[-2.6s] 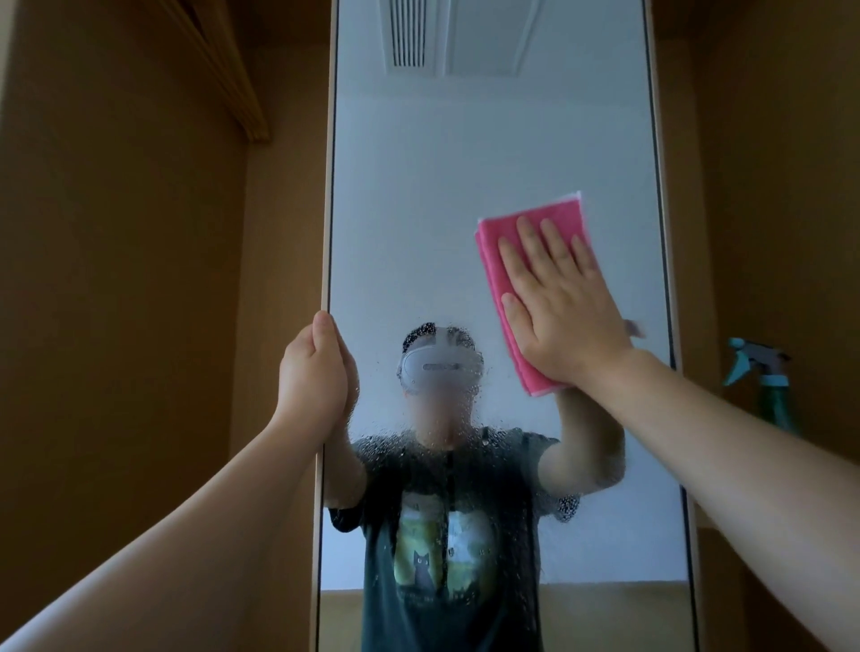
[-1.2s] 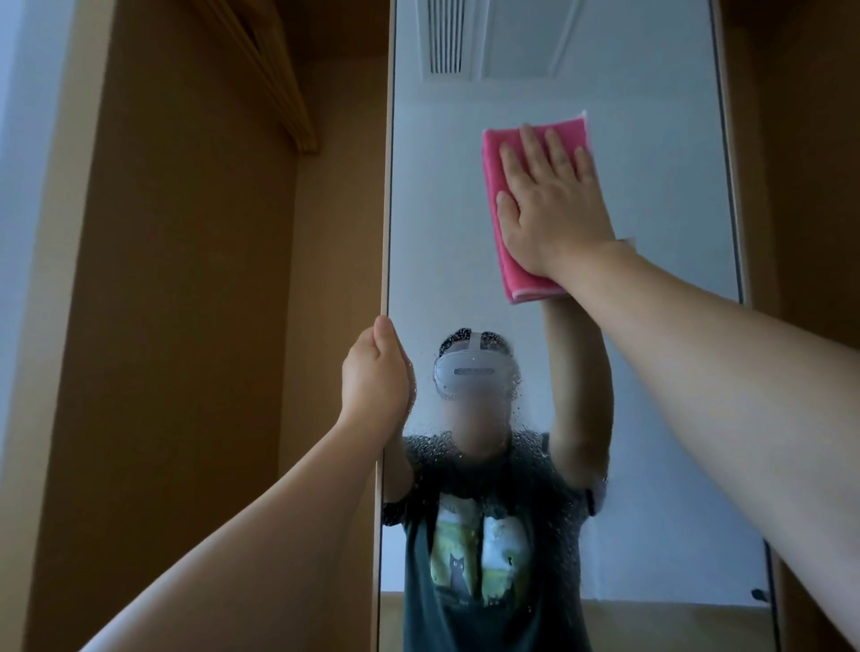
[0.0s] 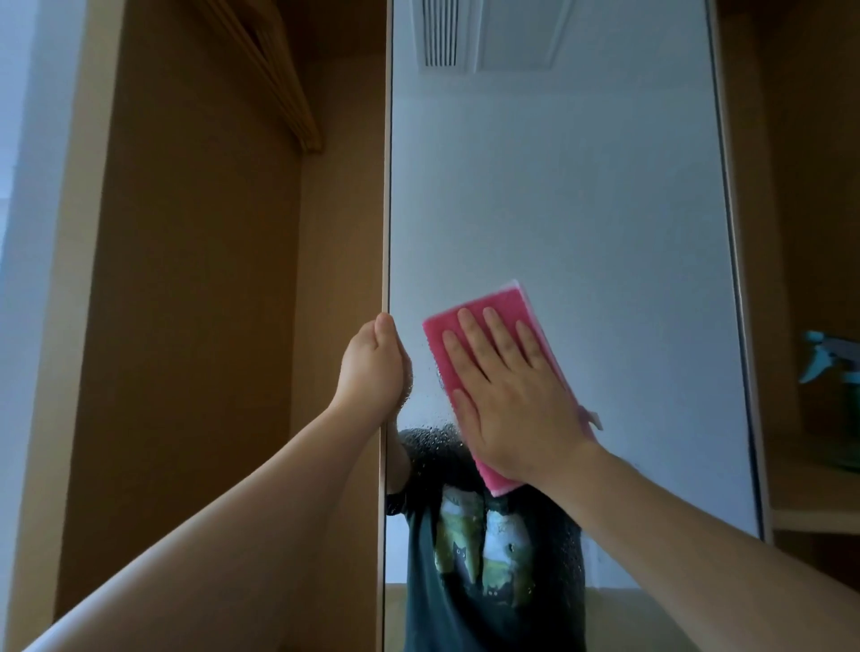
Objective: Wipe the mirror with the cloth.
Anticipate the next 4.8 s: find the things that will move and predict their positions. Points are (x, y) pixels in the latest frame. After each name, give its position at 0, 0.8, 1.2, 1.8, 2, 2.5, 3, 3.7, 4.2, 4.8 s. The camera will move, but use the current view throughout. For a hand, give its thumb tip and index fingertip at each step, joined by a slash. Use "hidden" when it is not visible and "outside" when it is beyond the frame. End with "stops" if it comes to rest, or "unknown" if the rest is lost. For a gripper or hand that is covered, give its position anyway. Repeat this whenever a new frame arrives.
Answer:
pink cleaning cloth: (500, 383) (440, 219) (437, 251) (440, 353) (438, 386) (440, 388) (439, 386) (442, 551) (456, 575) (557, 443)
left hand: (376, 310)/(399, 351) (379, 337)/(391, 381) (377, 338)/(388, 382) (377, 356)/(393, 397) (377, 380)/(398, 416) (371, 465)/(388, 503) (370, 523)/(396, 530) (376, 530)/(402, 532) (376, 527)/(402, 537) (372, 508)/(389, 551)
right hand: (456, 383)/(454, 327) (391, 207)/(398, 159) (392, 247)/(400, 198) (388, 344)/(400, 290) (388, 378)/(401, 320) (394, 387)/(399, 328) (387, 387)/(397, 326) (388, 548)/(403, 475) (409, 578)/(407, 501) (514, 440)/(519, 376)

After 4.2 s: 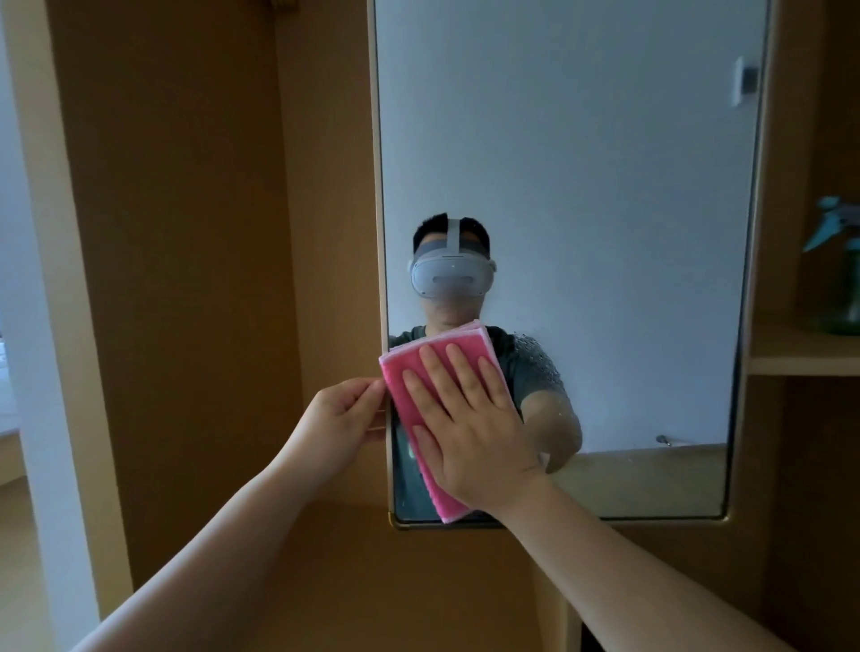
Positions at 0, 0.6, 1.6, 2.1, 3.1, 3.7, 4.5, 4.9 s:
pink cleaning cloth: (457, 417) (553, 302) (592, 402) (689, 333) (679, 454) (594, 460) (437, 463) (424, 494)
left hand: (383, 381)/(407, 390) (378, 366)/(396, 402) (378, 362)/(385, 410) (380, 363)/(391, 411) (377, 363)/(396, 405) (378, 363)/(398, 402) (382, 360)/(370, 415) (379, 363)/(397, 410)
right hand: (415, 421)/(411, 359) (511, 301)/(519, 240) (552, 397)/(555, 335) (643, 317)/(666, 255) (634, 440)/(663, 382) (547, 450)/(577, 392) (393, 497)/(398, 432) (414, 541)/(387, 502)

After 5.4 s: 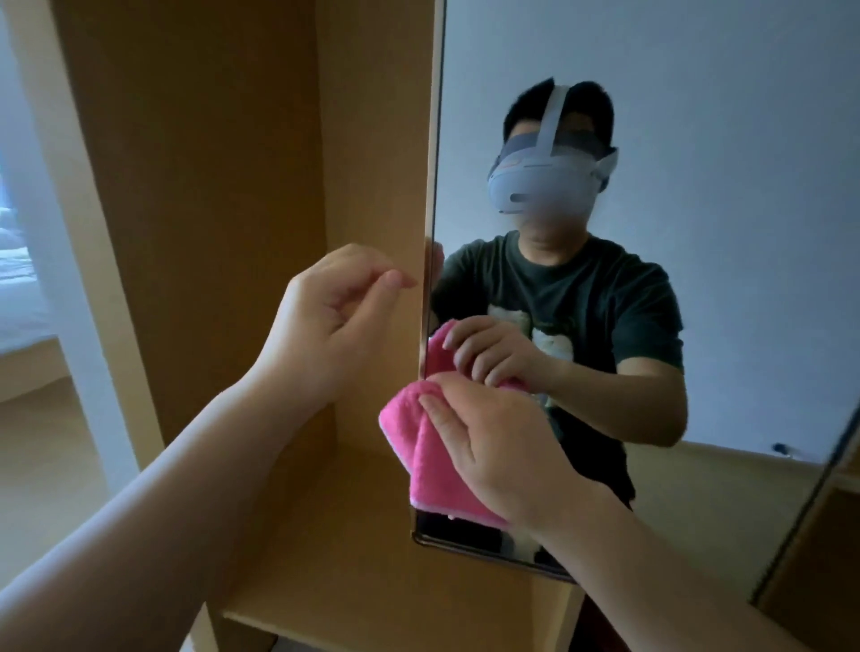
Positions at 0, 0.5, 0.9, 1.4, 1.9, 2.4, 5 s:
pink cleaning cloth: (443, 450) outside outside hidden hidden outside hidden
left hand: (393, 271)/(415, 278) outside outside unknown
right hand: (423, 390)/(420, 401) outside outside unknown

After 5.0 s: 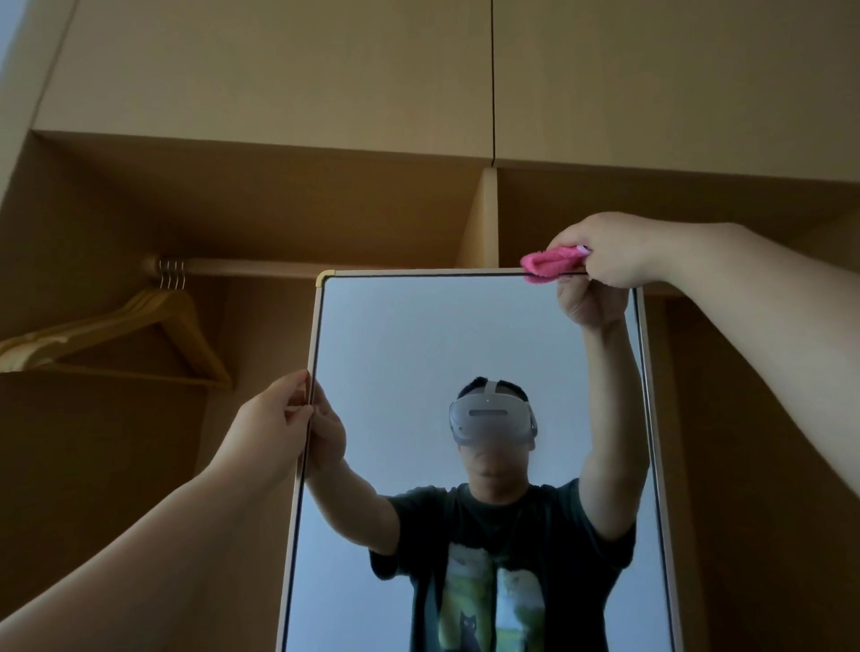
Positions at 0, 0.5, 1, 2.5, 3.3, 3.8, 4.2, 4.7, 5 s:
pink cleaning cloth: hidden hidden (646, 273) (654, 431) (661, 496) (666, 540) (670, 575) (678, 626) outside
left hand: (311, 402)/(311, 369) (309, 407)/(308, 372) (304, 428)/(307, 433) (283, 481)/(304, 482) (274, 541)/(308, 525) (267, 591)/(289, 554) (264, 634)/(284, 603) outside/(289, 644) outside

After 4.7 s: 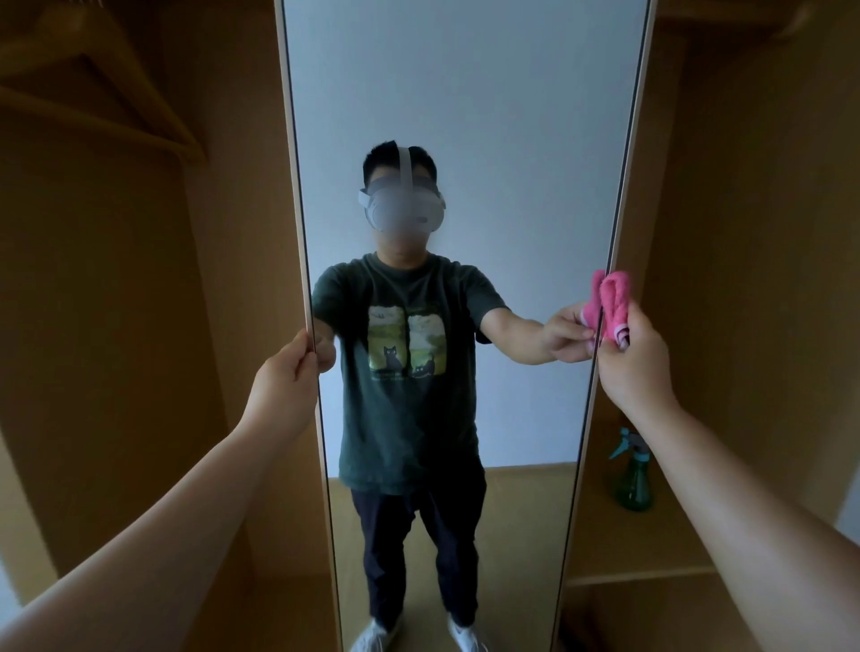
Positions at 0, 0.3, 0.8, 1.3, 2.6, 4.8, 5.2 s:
pink cleaning cloth: (615, 307) (612, 332) (606, 373) (602, 405) (591, 473) (577, 582) (573, 608)
left hand: (305, 350)/(321, 332) (311, 380)/(320, 359) (315, 423)/(321, 396) (314, 520)/(317, 502) (390, 629)/(407, 620) (343, 631)/(350, 592) (335, 638)/(352, 587)
right hand: (598, 332)/(605, 293) (596, 360)/(605, 320) (591, 399)/(597, 364) (588, 430)/(593, 394) (581, 499)/(581, 463) (569, 607)/(563, 577) (569, 629)/(559, 606)

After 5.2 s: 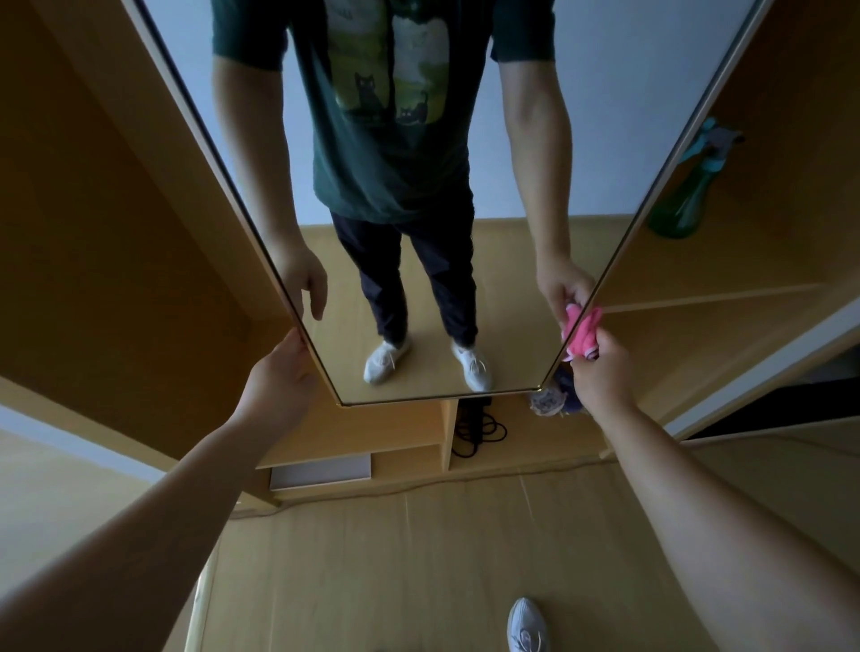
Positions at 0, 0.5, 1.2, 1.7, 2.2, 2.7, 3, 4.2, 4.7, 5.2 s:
pink cleaning cloth: (585, 333) (569, 357) (561, 367) (646, 291) outside hidden hidden hidden hidden hidden
left hand: (311, 371)/(324, 324) (305, 375)/(309, 327) (305, 380)/(304, 334) (440, 349)/(453, 346) outside unknown
right hand: (576, 352)/(568, 332) (565, 379)/(554, 339) (562, 387)/(550, 357) (616, 303)/(627, 266) outside unknown

